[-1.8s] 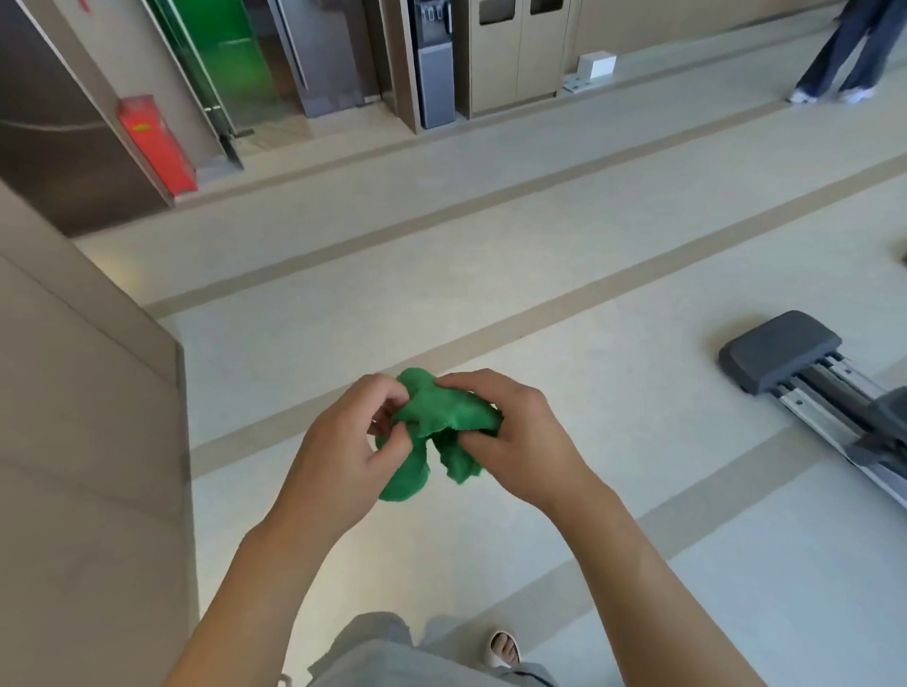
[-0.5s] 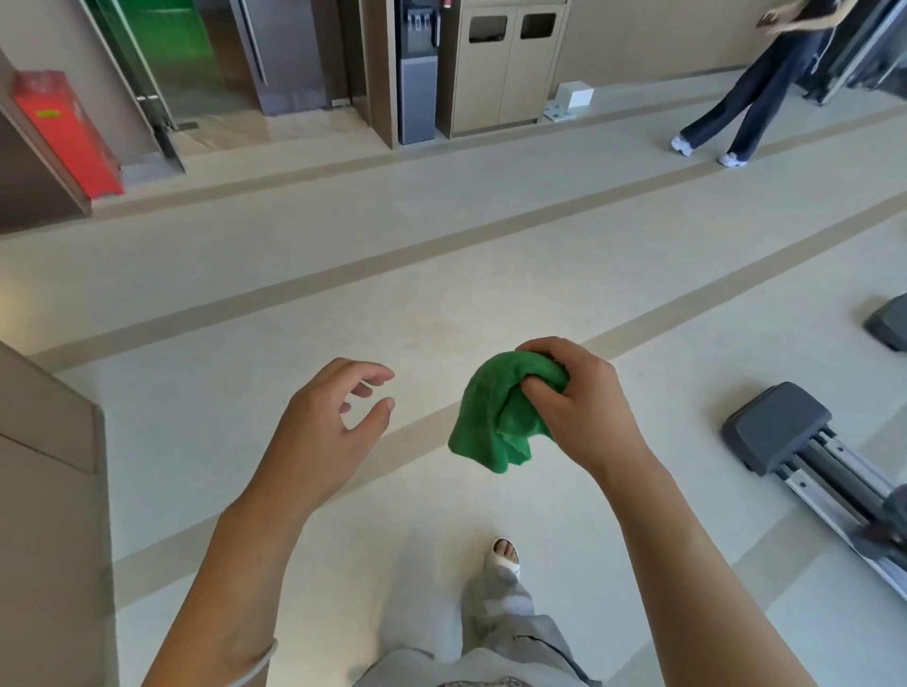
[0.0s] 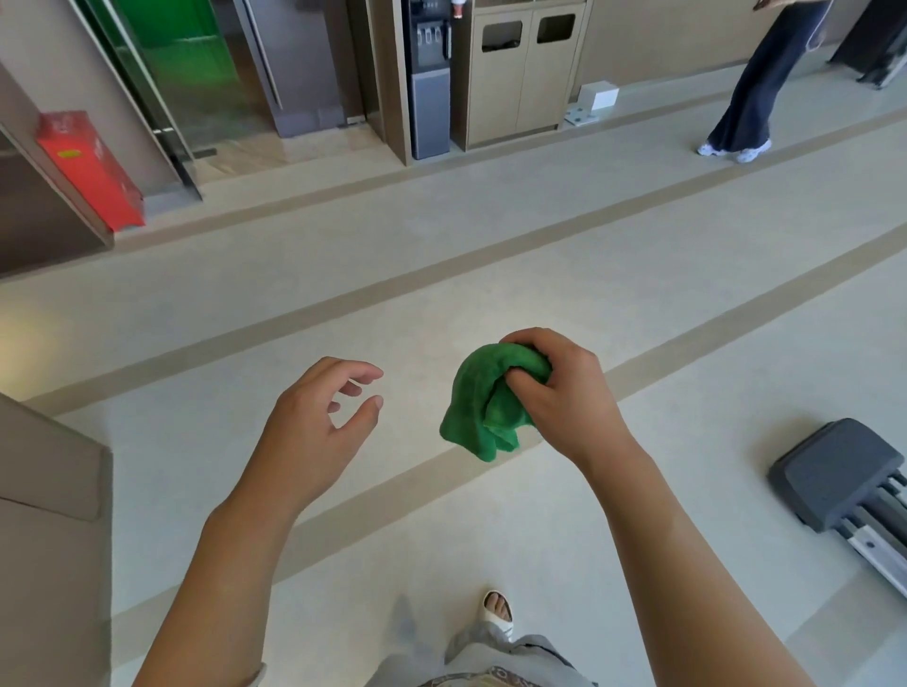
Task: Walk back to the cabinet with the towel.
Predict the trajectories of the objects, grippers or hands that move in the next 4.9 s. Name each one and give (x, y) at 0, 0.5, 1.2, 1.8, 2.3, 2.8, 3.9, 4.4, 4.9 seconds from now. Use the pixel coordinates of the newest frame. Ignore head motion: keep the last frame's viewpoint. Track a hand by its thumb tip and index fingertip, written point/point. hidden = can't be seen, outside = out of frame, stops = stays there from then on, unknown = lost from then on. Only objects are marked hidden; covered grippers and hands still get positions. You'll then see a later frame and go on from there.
green towel: (485, 399) (522, 311) (446, 193) (431, 167) (497, 114) (508, 104) (453, 52) (490, 23) (499, 17)
left hand: (375, 400)/(382, 382) (446, 307)/(453, 292) (380, 184)/(384, 173) (375, 163)/(378, 154) (444, 115)/(448, 107) (463, 100)/(465, 93) (419, 44)/(421, 40) (460, 20)/(460, 16) (474, 4)/(474, 5)
right hand: (520, 375)/(500, 355) (546, 291)/(531, 274) (474, 179)/(461, 163) (456, 153)/(446, 141) (512, 107)/(502, 96) (520, 96)/(511, 87) (466, 44)/(459, 37) (499, 19)/(492, 10) (508, 12)/(502, 4)

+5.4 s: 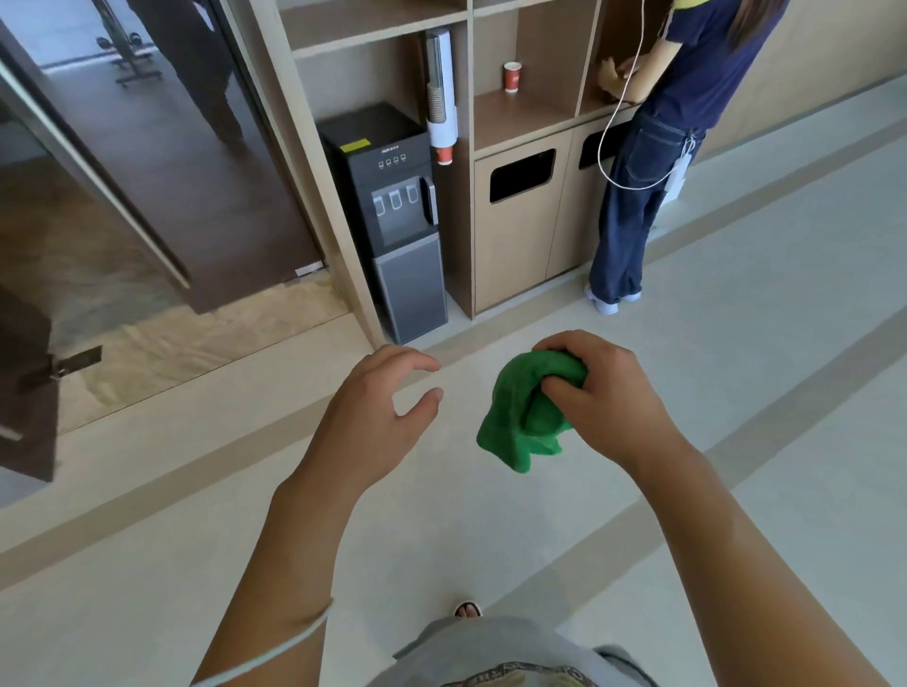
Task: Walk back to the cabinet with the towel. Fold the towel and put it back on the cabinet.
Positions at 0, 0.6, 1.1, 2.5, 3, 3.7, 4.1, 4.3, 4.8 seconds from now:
green towel: (524, 408) (474, 278) (496, 190) (401, 52) (386, 14) (382, 28) (372, 12) (370, 20) outside
left hand: (435, 390)/(439, 369) (415, 273)/(415, 260) (452, 193)/(452, 181) (373, 60)/(380, 56) outside (360, 12)/(363, 4) (407, 28)/(384, 18) (395, 49)/(382, 28) outside/(365, 4)
right hand: (557, 381)/(535, 361) (497, 255)/(480, 240) (507, 175)/(493, 164) (406, 34)/(397, 21) outside (392, 4)/outside (409, 28)/(385, 8) (411, 30)/(390, 12) outside

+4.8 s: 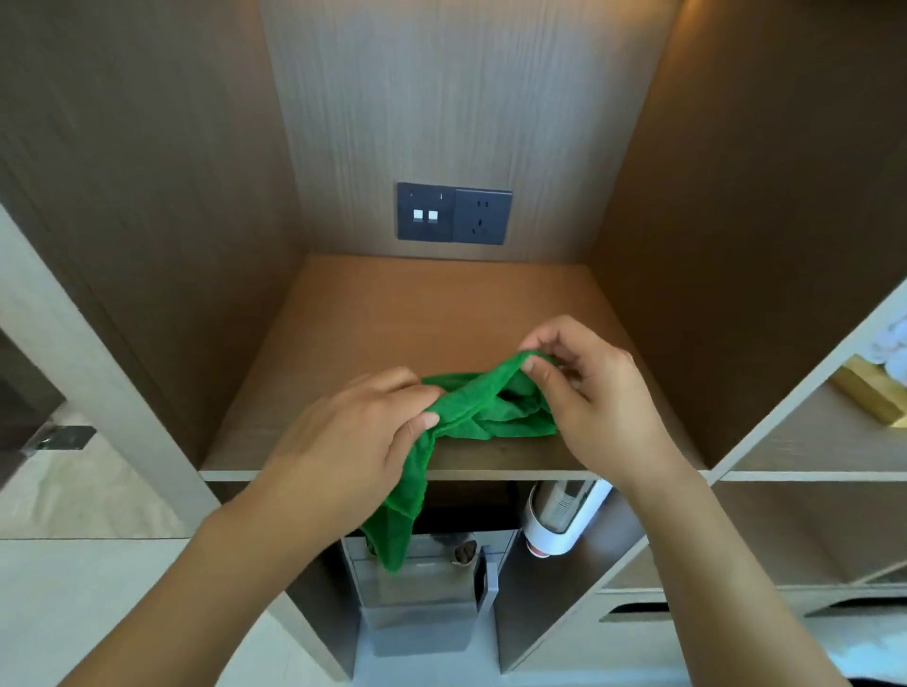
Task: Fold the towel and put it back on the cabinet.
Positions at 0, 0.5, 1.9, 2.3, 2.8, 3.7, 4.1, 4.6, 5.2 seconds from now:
green towel: (461, 414) (435, 399) (447, 449) (440, 442) (459, 458) (470, 434) stops
left hand: (425, 405)/(433, 416) (393, 286)/(365, 319) (419, 411)/(425, 364) (418, 342)/(394, 309) (430, 401)/(428, 352) (442, 410)/(438, 361) (431, 394)/(433, 351) (440, 457)/(442, 433) (411, 466)/(413, 452)
right hand: (529, 361)/(524, 359) (508, 253)/(498, 249) (482, 415)/(480, 365) (476, 402)/(471, 351) (504, 429)/(521, 367) (503, 357)/(503, 314) (507, 378)/(497, 343) (488, 483)/(481, 423) (533, 465)/(528, 440)

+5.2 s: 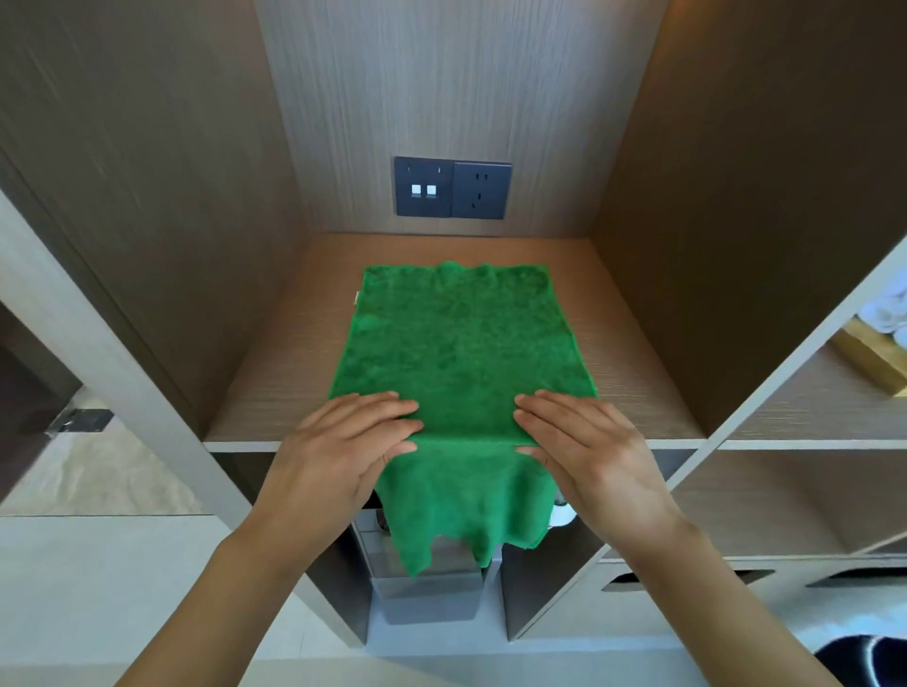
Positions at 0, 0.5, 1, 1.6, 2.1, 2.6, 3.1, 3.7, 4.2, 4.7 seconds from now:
green towel: (462, 404) (444, 433) (456, 589) outside (476, 392) (462, 441) (469, 419) (478, 376) (476, 352) (484, 354)
left hand: (407, 435)/(410, 423) (337, 456)/(360, 443) (315, 638)/(294, 635) (338, 581)/(362, 560) (347, 330)/(369, 316) (366, 321)/(387, 314) (445, 378)/(449, 336) (451, 314)/(448, 287) (428, 345)/(438, 321) (423, 468)/(453, 414)
right hand: (529, 434)/(524, 411) (588, 445)/(568, 434) (623, 542)/(594, 523) (668, 505)/(644, 500) (585, 318)/(561, 316) (566, 322)/(542, 303) (484, 368)/(477, 326) (490, 310)/(487, 280) (506, 348)/(492, 314) (519, 479)/(485, 381)

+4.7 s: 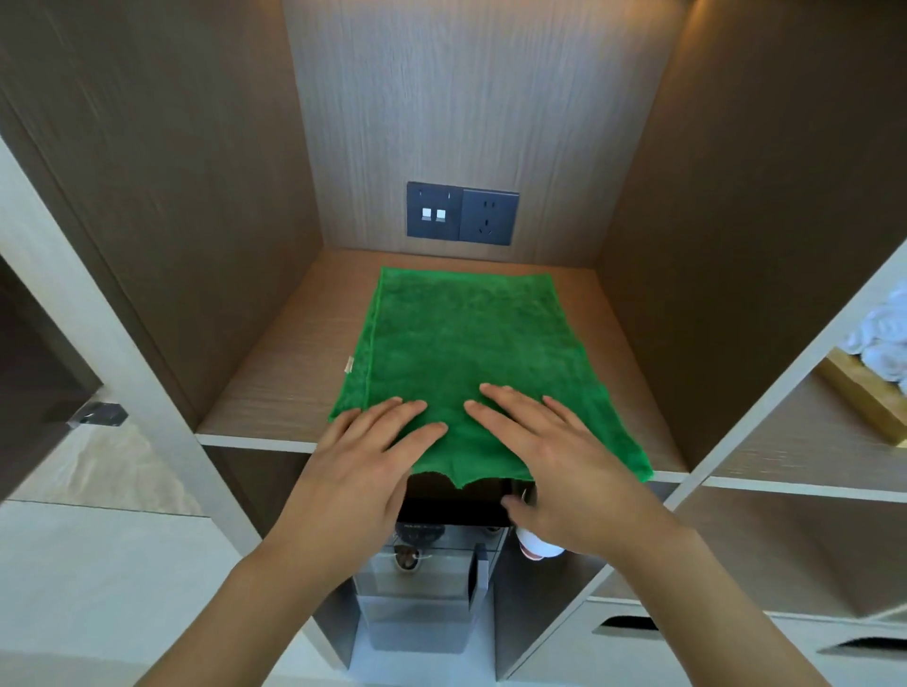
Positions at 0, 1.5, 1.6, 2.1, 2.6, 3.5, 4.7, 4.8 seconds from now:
green towel: (471, 371) (471, 322) (466, 326) (467, 356) (467, 371) (481, 430) (460, 417) (456, 399)
left hand: (403, 479)/(436, 428) (377, 191)/(405, 178) (370, 217)/(397, 198) (357, 400)/(377, 398) (416, 343)/(422, 339) (418, 463)/(420, 411) (369, 327)/(378, 297) (364, 331)/(376, 305)
right hand: (496, 499)/(469, 397) (603, 205)/(577, 189) (611, 243)/(577, 223) (592, 426)/(566, 419) (537, 362)/(522, 350) (560, 467)/(547, 416) (574, 324)/(559, 305) (560, 331)/(538, 307)

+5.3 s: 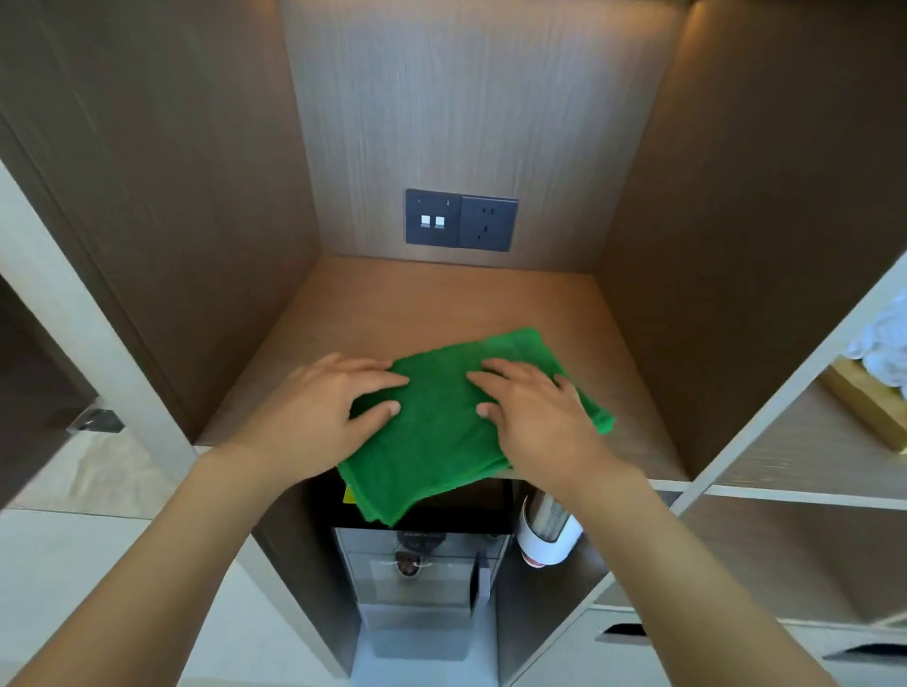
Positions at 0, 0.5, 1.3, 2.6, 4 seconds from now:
green towel: (453, 418) (511, 425) (508, 456) (505, 349) (555, 287)
left hand: (398, 403)/(408, 379) (482, 412)/(479, 375) (468, 475)/(474, 432) (472, 379)/(490, 363) (524, 333)/(522, 297)
right hand: (482, 401)/(470, 368) (532, 393)/(516, 368) (545, 476)/(532, 422) (534, 378)/(513, 354) (534, 332)/(549, 306)

